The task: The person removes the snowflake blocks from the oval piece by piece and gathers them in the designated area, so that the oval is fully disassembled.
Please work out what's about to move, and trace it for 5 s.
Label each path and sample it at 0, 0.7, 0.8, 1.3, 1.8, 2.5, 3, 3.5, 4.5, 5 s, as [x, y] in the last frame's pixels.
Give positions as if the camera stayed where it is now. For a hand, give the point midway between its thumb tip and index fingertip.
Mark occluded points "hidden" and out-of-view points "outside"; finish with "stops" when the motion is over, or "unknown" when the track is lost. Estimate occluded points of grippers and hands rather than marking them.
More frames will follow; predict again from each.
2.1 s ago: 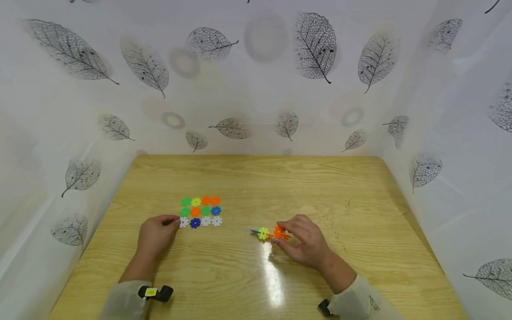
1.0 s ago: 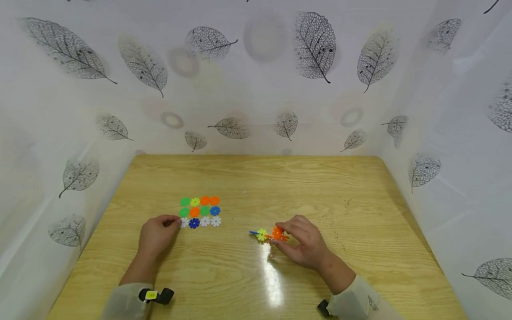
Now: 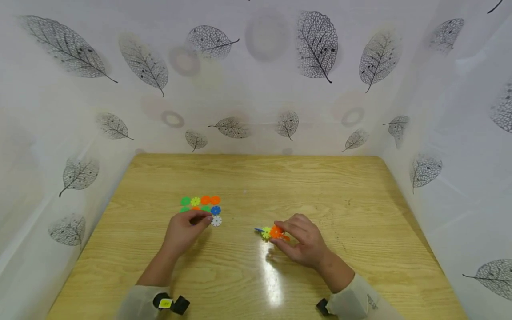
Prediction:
orange snowflake block: [276, 232] [271, 234] [270, 235] [269, 236] [267, 238] [259, 235] [259, 233] [250, 226] [219, 224] [217, 230]
left hand: [211, 218] [242, 228] [247, 230] [261, 236] [262, 238] [255, 234] [254, 233] [242, 225] [215, 225] [213, 230]
right hand: [273, 235] [267, 236] [267, 237] [265, 237] [262, 239] [263, 242] [265, 240] [267, 236] [274, 235] [275, 236]

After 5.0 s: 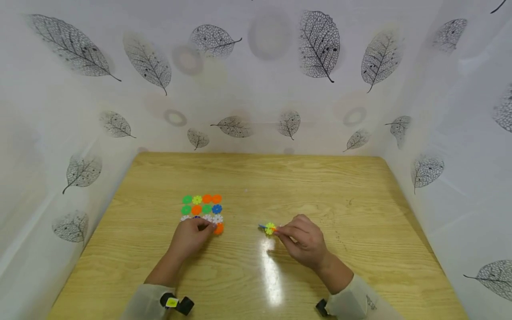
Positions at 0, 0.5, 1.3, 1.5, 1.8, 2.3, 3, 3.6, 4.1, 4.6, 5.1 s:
cluster of interlocked snowflake blocks: [270, 229] [269, 229] [269, 229] [269, 230] [267, 230] [267, 232] [268, 237] [270, 237] [273, 237] [277, 236] [278, 236]
orange snowflake block: hidden hidden hidden hidden hidden [271, 230] [269, 232] [267, 229] [266, 230] [246, 216] [233, 215]
left hand: [214, 228] [213, 230] [213, 229] [219, 229] [234, 230] [260, 230] [267, 233] [262, 231] [259, 230] [240, 219] [228, 217]

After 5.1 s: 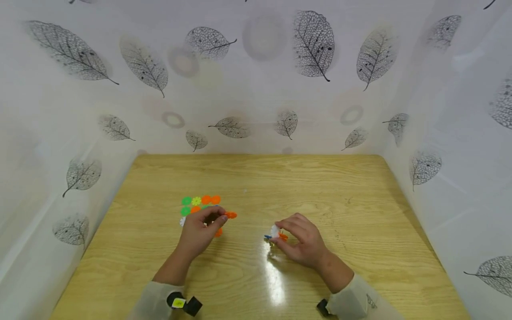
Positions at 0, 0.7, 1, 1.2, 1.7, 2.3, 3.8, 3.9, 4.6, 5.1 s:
orange snowflake block: [230, 215] [211, 219] [206, 224] [204, 228] [205, 230] stops
white snowflake block: [274, 231] [274, 231] [274, 230] [273, 230] [273, 232] [273, 232] [265, 233] [265, 233] [264, 235] [260, 231]
left hand: [226, 217] [206, 220] [202, 224] [199, 227] [200, 231] [200, 232] [258, 234] [260, 235] [262, 236] [258, 234]
right hand: [273, 234] [274, 233] [273, 234] [273, 233] [272, 235] [273, 234] [264, 236] stops

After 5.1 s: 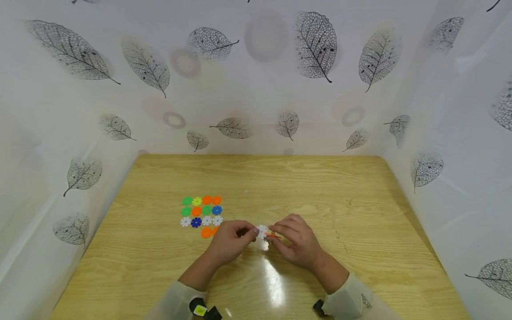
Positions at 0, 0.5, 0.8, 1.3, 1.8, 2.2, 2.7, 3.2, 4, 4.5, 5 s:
white snowflake block: [262, 232] [259, 231] [258, 232] [236, 219] [217, 222] [208, 224] [202, 227] [196, 232] stops
left hand: [259, 235] [255, 234] [254, 234] [233, 222] [213, 223] [204, 227] [196, 228] [191, 231] stops

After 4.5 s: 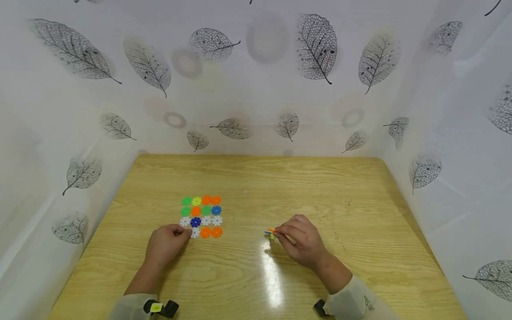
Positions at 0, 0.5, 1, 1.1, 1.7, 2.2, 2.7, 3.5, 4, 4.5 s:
cluster of interlocked snowflake blocks: [271, 233] [271, 233] [271, 234] [271, 234] [268, 235] [267, 235] [266, 235] [262, 238] [265, 237] [269, 237]
orange snowflake block: [272, 229] [271, 230] [271, 229] [271, 229] [269, 229] [268, 229] [266, 230] [261, 232] stops
left hand: [188, 235] [189, 232] [198, 227] [200, 226] [219, 223] [236, 227] [249, 230] [258, 234] stops
right hand: [274, 235] [274, 235] [273, 234] [273, 234] [273, 232] [272, 232] [269, 232] [265, 236] stops

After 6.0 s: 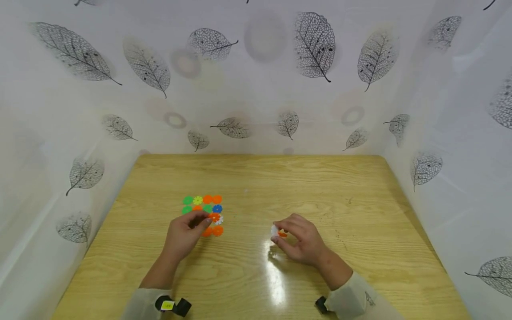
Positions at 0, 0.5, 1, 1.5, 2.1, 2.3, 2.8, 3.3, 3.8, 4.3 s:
orange snowflake block: [215, 217] [206, 221] [192, 225] [186, 230] stops
left hand: [211, 220] [201, 221] [187, 225] [179, 230] [177, 233] [177, 233] [179, 231] [192, 228] [217, 228] [243, 235]

